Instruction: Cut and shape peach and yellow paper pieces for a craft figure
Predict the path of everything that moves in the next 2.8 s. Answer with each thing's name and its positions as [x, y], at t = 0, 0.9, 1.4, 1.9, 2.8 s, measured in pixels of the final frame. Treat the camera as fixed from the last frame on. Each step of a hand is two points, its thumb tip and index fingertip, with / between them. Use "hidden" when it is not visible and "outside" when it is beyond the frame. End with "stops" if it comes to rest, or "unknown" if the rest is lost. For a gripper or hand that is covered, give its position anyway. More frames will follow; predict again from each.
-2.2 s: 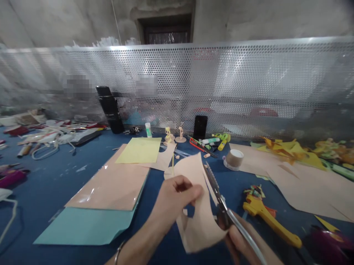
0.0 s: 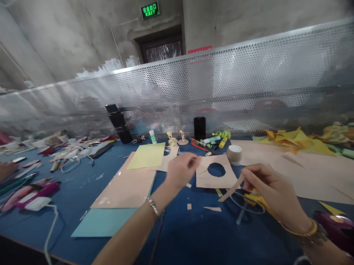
long peach paper strip: [232, 189] [242, 222] [212, 215] [197, 216] [198, 186]
left hand: [198, 157]/[196, 160] [201, 195]/[202, 195] [199, 196]/[202, 182] [187, 174]/[191, 169] [195, 180]/[197, 180]
right hand: [243, 170]/[243, 175] [221, 188]/[223, 195] [212, 180]/[212, 187] [201, 177]/[201, 183] [199, 175]/[198, 178]

